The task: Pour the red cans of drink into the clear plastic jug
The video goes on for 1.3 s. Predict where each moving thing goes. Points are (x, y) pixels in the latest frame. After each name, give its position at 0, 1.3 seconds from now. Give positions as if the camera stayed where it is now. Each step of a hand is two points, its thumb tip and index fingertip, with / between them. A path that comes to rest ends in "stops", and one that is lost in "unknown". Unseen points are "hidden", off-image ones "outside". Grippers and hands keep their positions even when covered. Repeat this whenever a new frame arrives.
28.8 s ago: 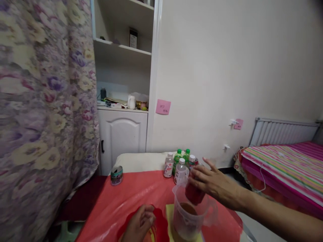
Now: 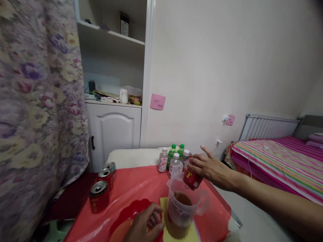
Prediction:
red drink can: (193, 175) (196, 167)
right hand: (198, 172)/(186, 167) (201, 181)/(194, 158)

